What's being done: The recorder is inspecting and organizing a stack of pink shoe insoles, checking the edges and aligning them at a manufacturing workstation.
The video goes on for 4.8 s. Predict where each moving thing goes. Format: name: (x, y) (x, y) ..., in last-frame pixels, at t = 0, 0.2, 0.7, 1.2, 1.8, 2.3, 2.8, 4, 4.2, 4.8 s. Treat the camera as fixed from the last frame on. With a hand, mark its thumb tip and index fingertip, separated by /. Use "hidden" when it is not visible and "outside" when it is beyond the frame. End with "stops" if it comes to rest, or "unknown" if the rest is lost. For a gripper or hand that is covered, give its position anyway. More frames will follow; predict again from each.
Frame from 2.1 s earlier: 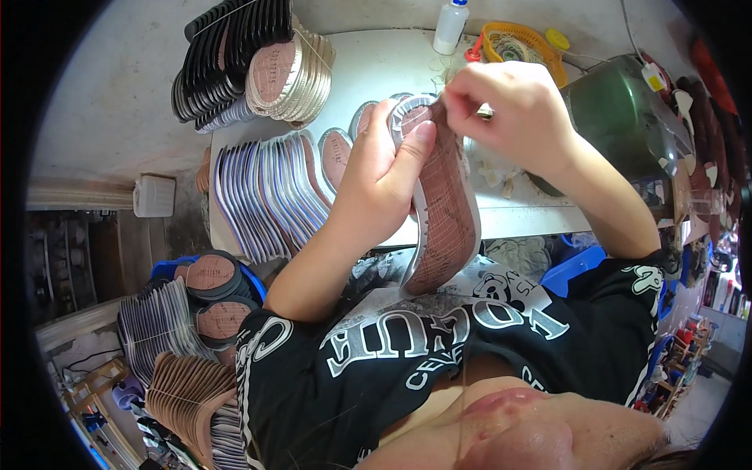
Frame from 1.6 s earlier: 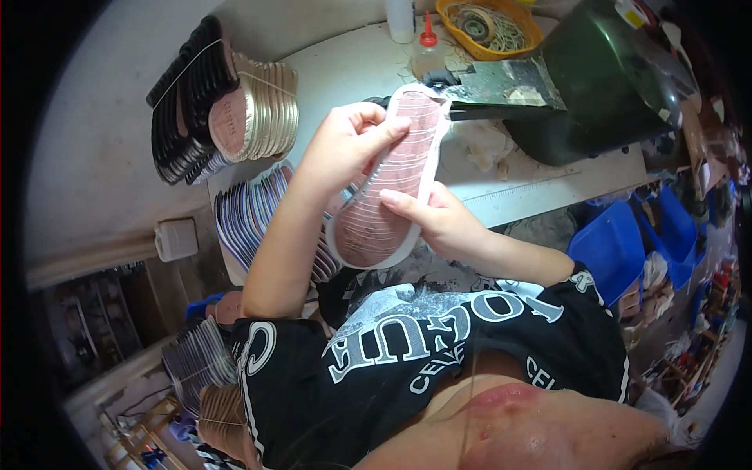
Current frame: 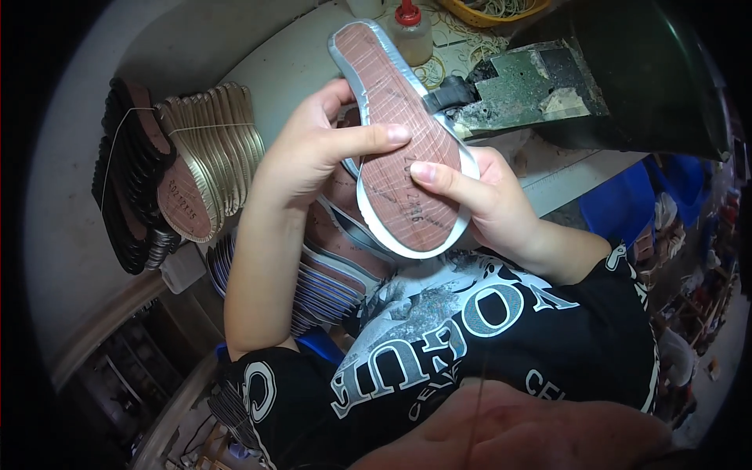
pink insole with silver edging: (397, 141) (401, 133) (394, 134) (369, 135) (382, 178) (400, 165) (367, 120) (337, 234) (347, 248) (336, 240)
left hand: (399, 118)/(383, 91) (407, 122)/(386, 99) (388, 126)/(392, 83) (354, 114)/(335, 112) (380, 115)/(354, 146) (374, 124)/(354, 161) (323, 74)/(321, 115) (248, 188)/(286, 151) (286, 212)/(336, 150) (353, 253)/(351, 181)
right hand: (425, 170)/(398, 166) (416, 215)/(398, 191) (421, 171)/(390, 189) (423, 134)/(388, 158) (402, 119)/(385, 132) (424, 192)/(403, 191) (430, 147)/(413, 162) (379, 255)/(373, 219) (390, 243)/(383, 215) (406, 205)/(399, 192)

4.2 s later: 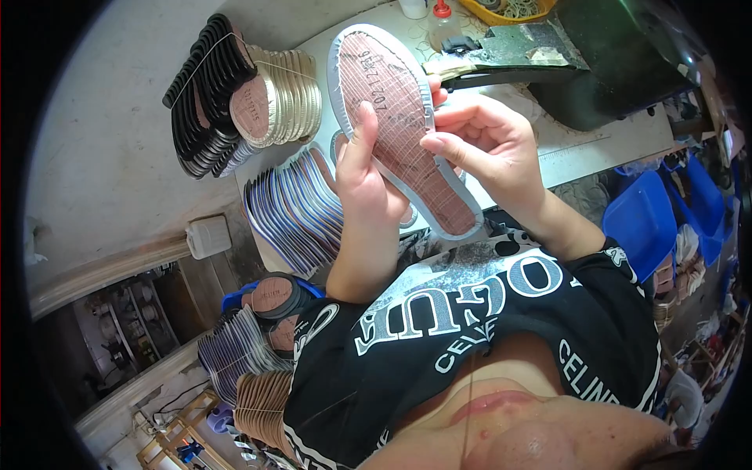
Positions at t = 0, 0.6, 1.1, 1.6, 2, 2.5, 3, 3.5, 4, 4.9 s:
pink insole with silver edging: (399, 132) (394, 120) (406, 121) (419, 126) (441, 89) (398, 147) stops
pink insole with silver edging: hidden hidden hidden hidden hidden (370, 183) (365, 171) (390, 165) (424, 120) (428, 68)
left hand: (353, 107)/(399, 77) (404, 133)/(410, 93) (421, 132)/(414, 99) (375, 87)/(379, 69) (411, 45)/(398, 50) (315, 167)/(307, 165) (335, 185)/(315, 175) (338, 133)/(355, 115) (397, 87)/(394, 79) (393, 20)/(398, 31)
right hand: (435, 148)/(430, 126) (450, 127)/(444, 117) (441, 127)/(451, 128) (462, 167)/(443, 168) (478, 119)/(464, 131) (440, 198)/(461, 198) (362, 204)/(375, 200) (431, 155)/(408, 173) (441, 112)/(435, 123) (464, 112)/(441, 127)

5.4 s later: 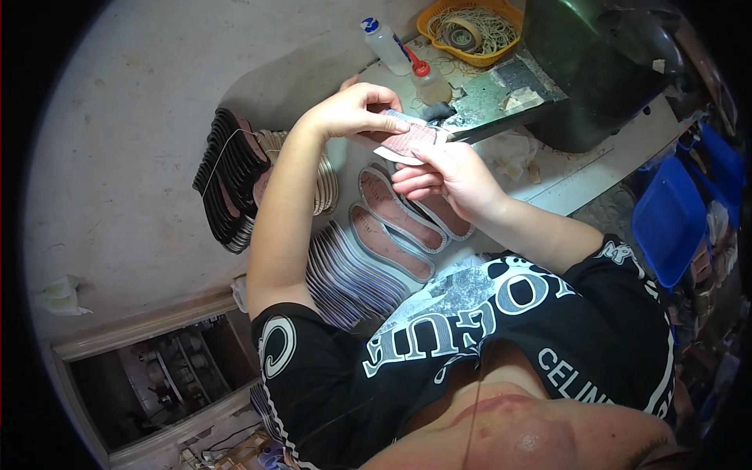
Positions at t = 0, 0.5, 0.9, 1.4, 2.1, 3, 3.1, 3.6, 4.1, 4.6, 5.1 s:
pink insole with silver edging: (399, 136) (374, 176) (389, 205) (441, 186) (417, 151) (399, 143) (399, 145) (380, 162) (421, 190) (426, 171) (393, 194)
left hand: (400, 132)/(396, 120) (407, 145)/(389, 155) (411, 143)/(405, 161) (414, 126)/(395, 164) (405, 142)/(402, 138) (391, 128)/(383, 129) (391, 129)/(382, 132) (384, 141)/(374, 154) (409, 145)/(407, 174) (399, 153)/(387, 177) (369, 170)/(378, 155)
right hand: (421, 143)/(401, 159) (429, 134)/(412, 151) (426, 140)/(418, 151) (459, 225)/(444, 212) (437, 186)/(425, 186) (427, 141)/(410, 154) (427, 140)/(410, 153) (422, 133)/(410, 148) (432, 205)/(426, 200) (468, 192)/(453, 204) (440, 231)/(439, 234)

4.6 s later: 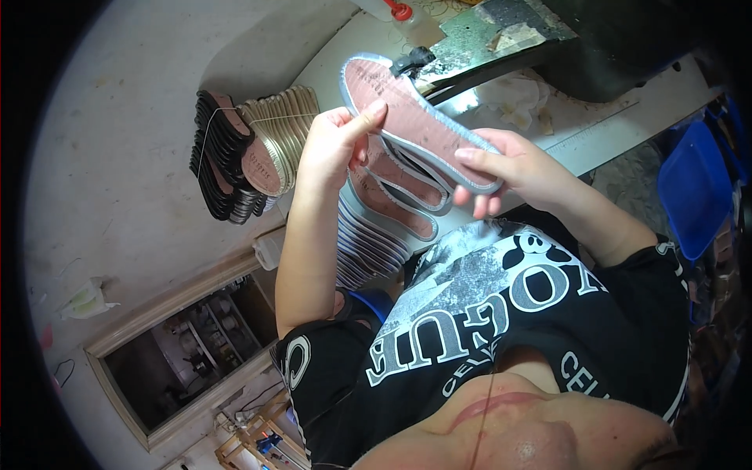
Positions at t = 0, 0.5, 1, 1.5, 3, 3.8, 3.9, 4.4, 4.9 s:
pink insole with silver edging: (417, 122) (377, 153) (373, 166) (370, 182) (429, 88) (370, 163) stops
pink insole with silver edging: hidden hidden hidden hidden hidden (382, 190) (384, 191) (349, 217) (417, 198)
left hand: (382, 106)/(373, 132) (344, 131)/(355, 112) (396, 183)/(379, 158) (352, 186)/(355, 168) (386, 58)/(375, 60) (368, 216)/(336, 213) (373, 217)/(337, 212) (332, 234)/(330, 207) (373, 173)/(397, 149)
right hand: (460, 146)/(447, 158) (426, 193)/(429, 194) (422, 162)/(427, 150) (396, 168)/(405, 171) (454, 124)/(449, 130) (390, 215)/(397, 211) (391, 218)/(404, 219) (399, 231)/(401, 222) (423, 224)/(415, 211)

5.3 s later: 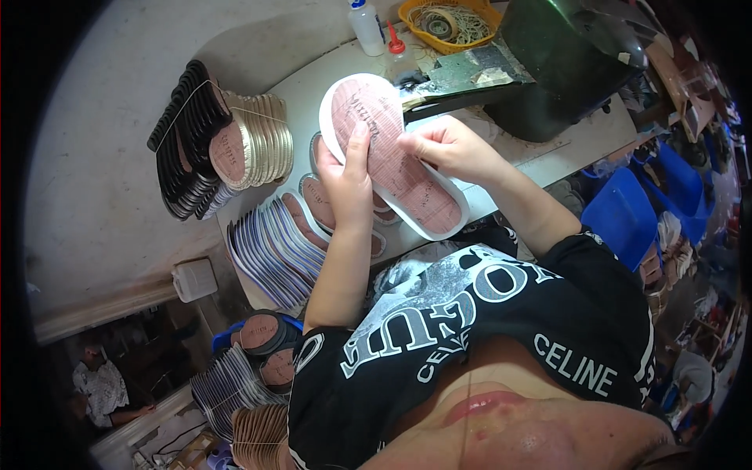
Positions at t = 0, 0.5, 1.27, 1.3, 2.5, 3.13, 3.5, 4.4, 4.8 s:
pink insole with silver edging: (391, 159) (395, 131) (386, 111) (386, 111) (346, 160) (390, 166) (406, 143) (382, 118) (373, 108)
left hand: (356, 130)/(350, 117) (354, 88)/(358, 79) (382, 101)/(380, 78) (382, 103)/(377, 85) (382, 117)/(367, 135) (394, 98)/(382, 132) (383, 84)/(361, 124) (366, 98)/(358, 106) (368, 97)/(368, 84)
right hand: (399, 147)/(400, 165) (434, 172)/(417, 185) (401, 113)/(383, 124) (402, 111)/(384, 124) (403, 99)/(385, 120) (402, 112)/(391, 124) (430, 178)/(418, 183) (390, 142)/(376, 157) (397, 112)/(376, 131)

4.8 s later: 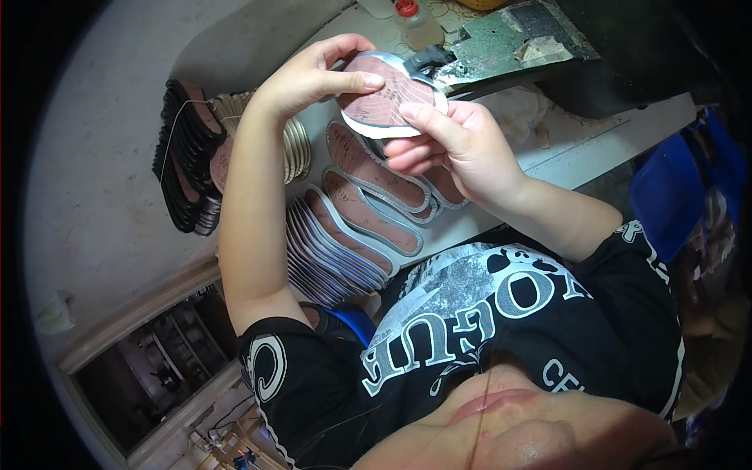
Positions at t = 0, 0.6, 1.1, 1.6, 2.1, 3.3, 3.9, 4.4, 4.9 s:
pink insole with silver edging: (388, 96) (372, 145) (426, 152) (421, 116) (379, 173) (363, 165) (413, 139) (447, 82) (371, 181)
left hand: (378, 84)/(379, 60) (388, 102)/(373, 119) (406, 117)/(388, 151) (387, 85)/(371, 117) (345, 177)/(347, 144) (345, 210)/(358, 196) (358, 142)/(345, 121) (397, 46)/(373, 50) (299, 252)/(289, 250)
right hand: (417, 108)/(395, 130) (419, 93)/(405, 122) (422, 145)/(402, 134) (463, 143)/(453, 157) (410, 184)/(425, 165) (369, 180)/(369, 166) (457, 183)/(439, 175) (472, 127)/(458, 141) (420, 189)/(416, 152)

